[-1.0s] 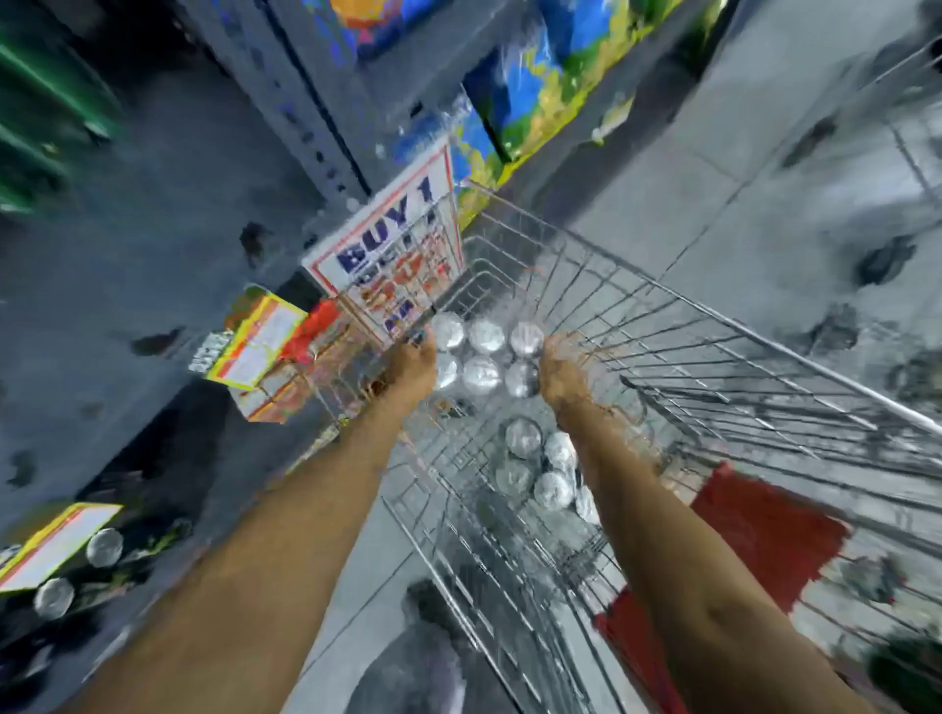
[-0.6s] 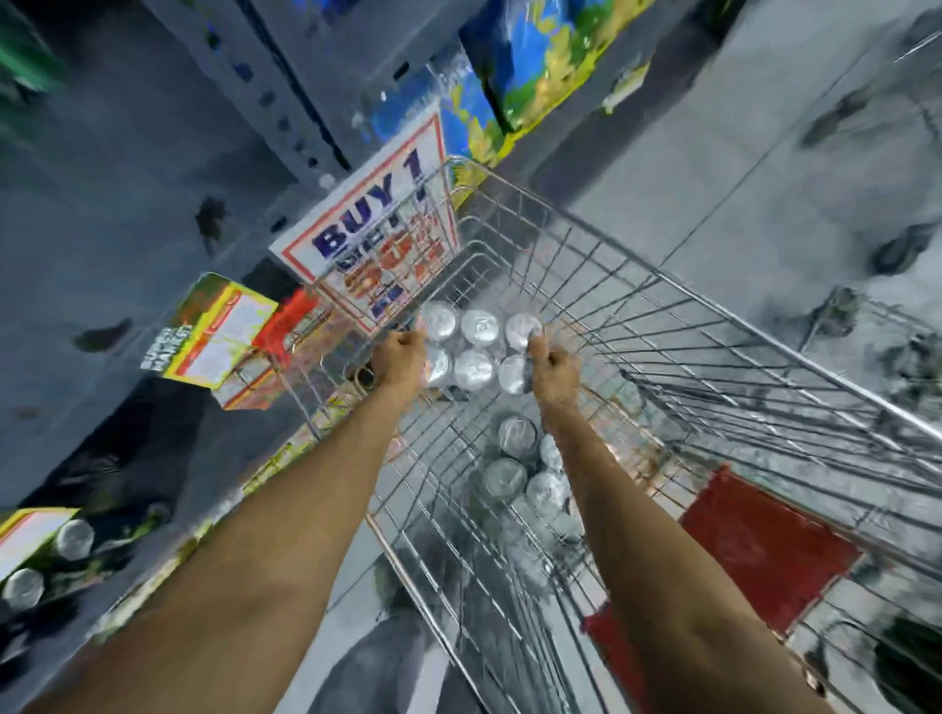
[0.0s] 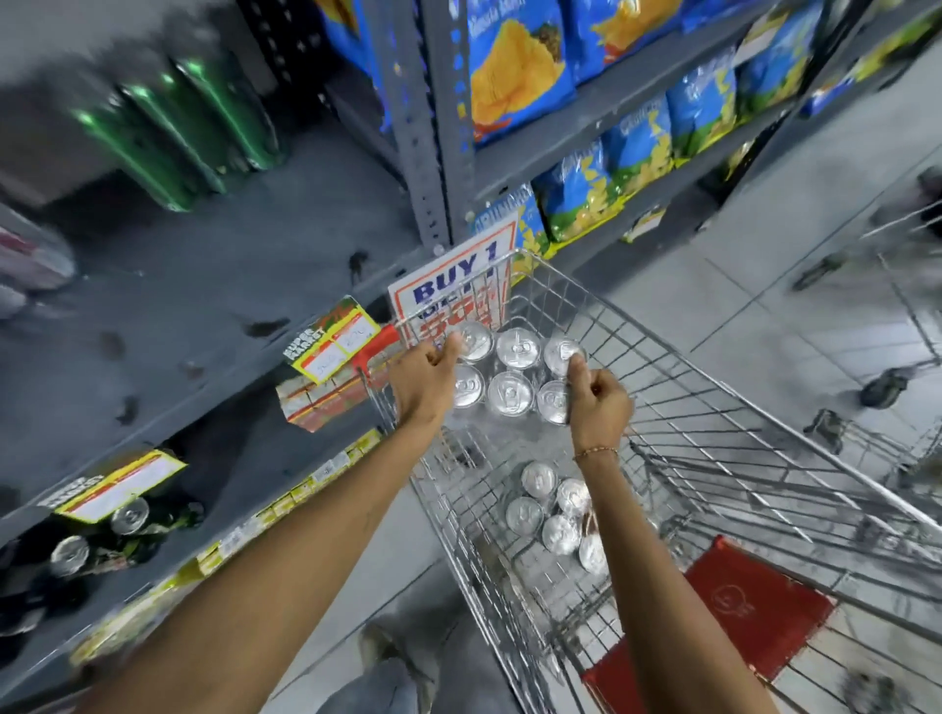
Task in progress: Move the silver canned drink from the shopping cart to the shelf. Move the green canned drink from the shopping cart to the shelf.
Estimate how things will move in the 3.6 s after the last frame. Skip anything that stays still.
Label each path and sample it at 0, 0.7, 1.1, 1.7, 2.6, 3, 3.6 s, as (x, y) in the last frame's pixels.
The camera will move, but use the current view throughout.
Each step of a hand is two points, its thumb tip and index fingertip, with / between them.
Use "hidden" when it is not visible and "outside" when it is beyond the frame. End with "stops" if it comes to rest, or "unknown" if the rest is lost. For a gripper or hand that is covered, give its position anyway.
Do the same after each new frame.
silver Diet Coke six-pack: (512, 375) (46, 338) outside outside outside stops
left hand: (458, 331)/(444, 373) outside outside outside (407, 398)/(407, 407) (533, 488)/(519, 478) (531, 458)/(526, 495)
right hand: (574, 354)/(573, 392) (101, 192)/(188, 276) outside outside (492, 415)/(492, 431) (637, 554)/(634, 559) (633, 518)/(619, 549)

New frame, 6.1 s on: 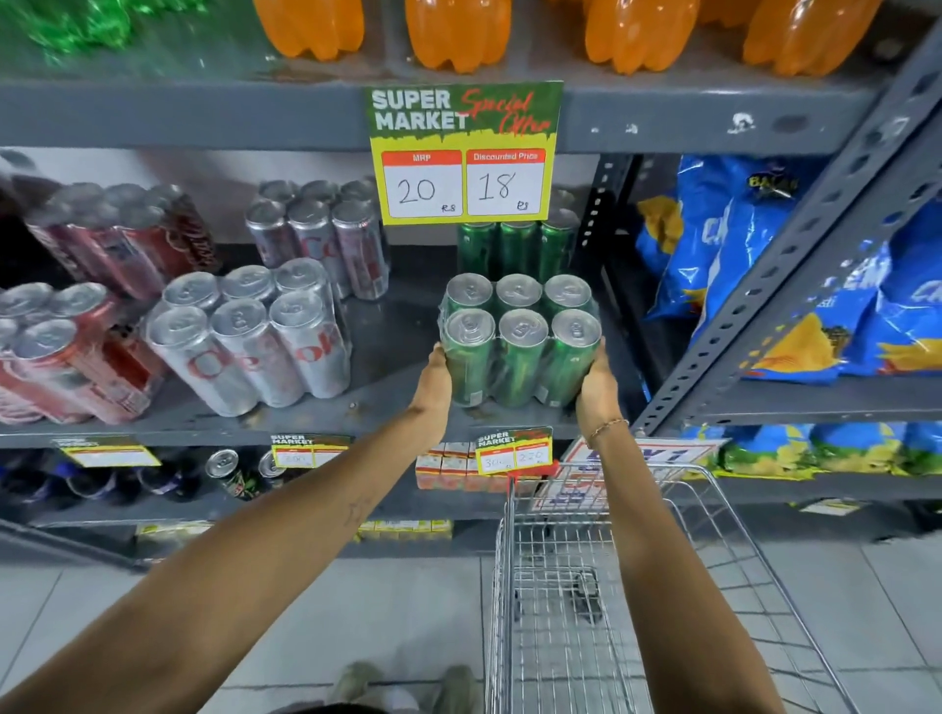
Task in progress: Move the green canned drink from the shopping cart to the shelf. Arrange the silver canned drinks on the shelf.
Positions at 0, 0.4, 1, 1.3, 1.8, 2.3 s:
silver Diet Coke six-pack: (253, 333) (253, 333) (253, 333) (253, 333) (243, 340) (281, 344)
left hand: (441, 347)/(466, 344) (443, 360)/(462, 362) (444, 359)/(464, 360) (399, 319)/(409, 302) (128, 323)/(185, 316) (196, 326)/(245, 333)

